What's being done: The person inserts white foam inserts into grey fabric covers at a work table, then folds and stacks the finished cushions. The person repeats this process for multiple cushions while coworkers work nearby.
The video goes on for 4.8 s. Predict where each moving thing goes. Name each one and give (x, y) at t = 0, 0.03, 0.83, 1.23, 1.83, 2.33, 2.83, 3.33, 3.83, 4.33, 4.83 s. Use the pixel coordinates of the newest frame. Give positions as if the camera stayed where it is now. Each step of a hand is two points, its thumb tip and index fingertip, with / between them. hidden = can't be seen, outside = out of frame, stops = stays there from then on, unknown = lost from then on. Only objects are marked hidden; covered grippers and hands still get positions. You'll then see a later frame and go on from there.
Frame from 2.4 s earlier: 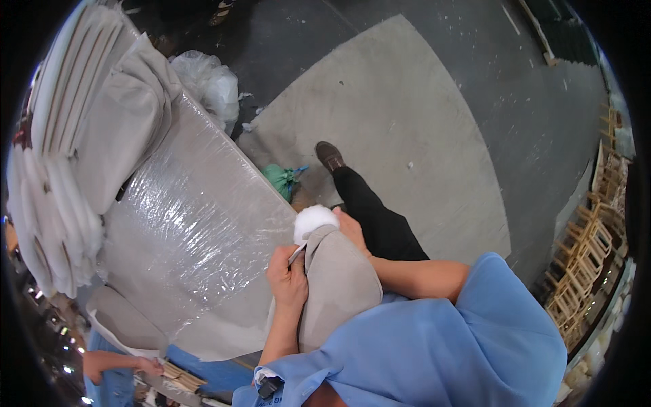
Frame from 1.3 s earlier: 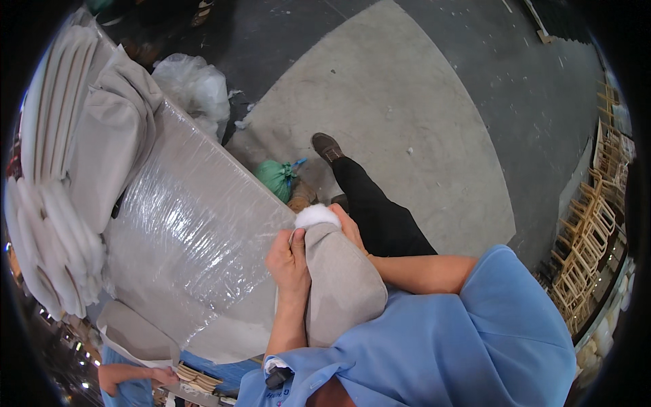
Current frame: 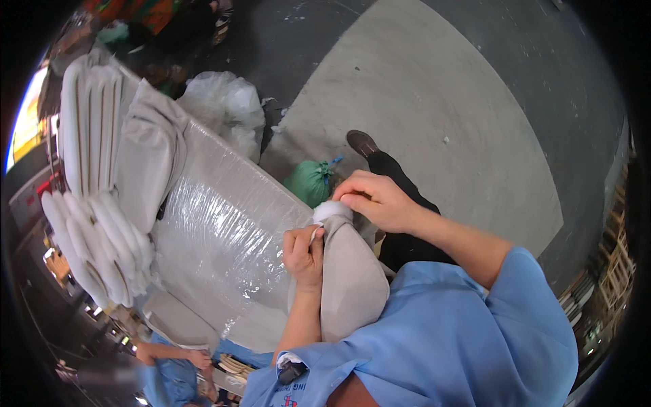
grey fabric cushion with white foam insert: (349, 278) (350, 279) (361, 281) (377, 279) (384, 266) (372, 270) (375, 267) (376, 271) (374, 269) (369, 270) (367, 274)
left hand: (322, 229)/(315, 228) (323, 229)/(315, 227) (341, 231)/(332, 236) (363, 223)/(355, 227) (365, 198)/(360, 206) (356, 214)/(346, 216) (359, 204)/(350, 210) (366, 192)/(369, 188) (355, 189)/(365, 192) (344, 208)/(351, 206) (367, 205)/(371, 210)
right hand: (346, 199)/(341, 199) (341, 202)/(336, 202) (349, 224)/(349, 221) (371, 224)/(377, 216) (372, 199)/(378, 201) (366, 202)/(369, 203) (361, 200)/(369, 204) (365, 204)/(367, 208) (358, 208)/(356, 214) (351, 213)/(349, 219) (358, 216)/(353, 222)

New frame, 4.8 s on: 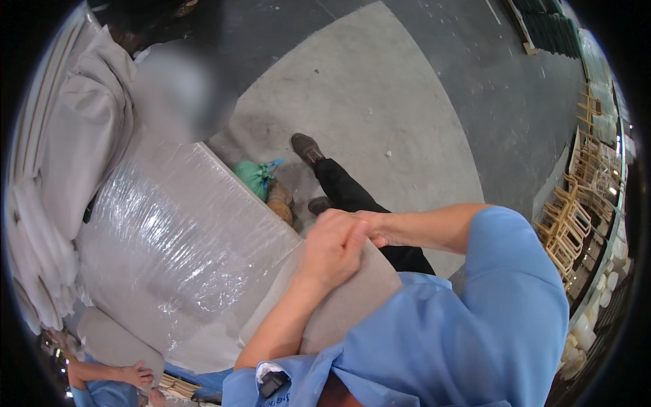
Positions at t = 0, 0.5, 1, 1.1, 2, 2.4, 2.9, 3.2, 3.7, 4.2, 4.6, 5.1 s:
grey fabric cushion with white foam insert: (349, 293) (351, 293) (361, 292) (358, 292) (326, 290) (346, 301) (297, 331) (309, 319) (221, 358) (302, 342) (315, 313) (303, 309)
left hand: (359, 221)/(358, 226) (352, 203)/(357, 223) (294, 212)/(304, 184) (290, 213)/(298, 182) (308, 211)/(323, 194) (328, 211)/(335, 201) (259, 379)/(245, 368) (298, 381)/(295, 350) (261, 403)/(219, 396) (308, 382)/(263, 375) (318, 332)/(289, 297) (344, 230)/(322, 226)
right hand: (330, 230)/(322, 236) (330, 242)/(322, 250) (389, 242)/(346, 257) (374, 231)/(343, 249) (339, 178)/(315, 194) (389, 249)/(363, 250) (346, 255)/(314, 225) (349, 249)/(327, 196) (339, 309)/(313, 238) (322, 290)/(310, 278) (330, 248)/(316, 248) (329, 241)/(316, 250)

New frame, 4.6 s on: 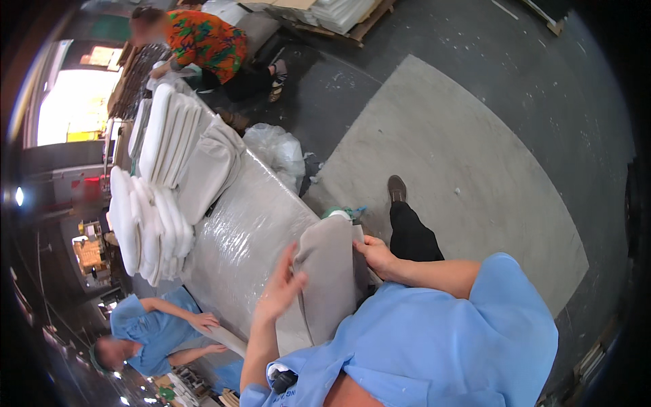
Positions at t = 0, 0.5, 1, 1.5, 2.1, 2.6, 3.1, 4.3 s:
grey fabric cushion with white foam insert: (325, 280) (322, 280) (325, 282) (340, 278) (354, 268) (365, 271) (367, 266) (356, 262)
left hand: (306, 272)/(296, 246) (353, 222)/(340, 221) (350, 230)/(342, 225) (364, 230)/(354, 227) (369, 210)/(364, 217) (368, 217)/(362, 225) (359, 198)/(365, 201) (343, 265)/(351, 251)
right hand: (351, 241)/(344, 243) (353, 237)/(345, 245) (354, 231)/(344, 241) (371, 226)/(359, 235) (375, 215)/(367, 224) (367, 221)/(364, 229) (367, 228)/(364, 234) (364, 184)/(353, 207)

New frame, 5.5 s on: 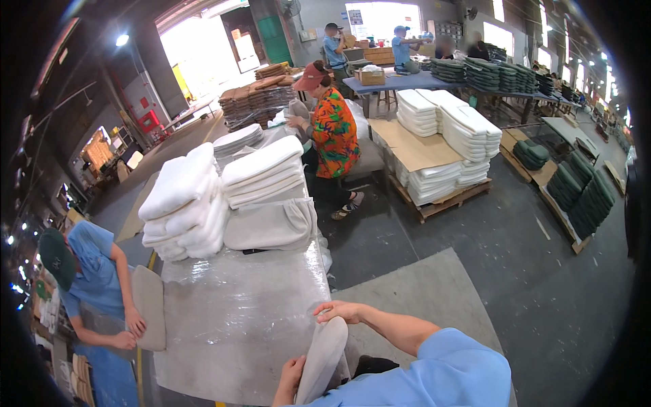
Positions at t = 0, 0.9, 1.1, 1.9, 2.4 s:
left hand: (305, 354)/(307, 358) (291, 365)/(287, 368) (293, 385)/(293, 394) (278, 379)/(286, 388) (280, 377)/(280, 379)
right hand: (316, 320)/(312, 315) (307, 337)/(310, 329) (304, 336)/(314, 333) (294, 330)/(304, 340) (294, 332)/(301, 339)

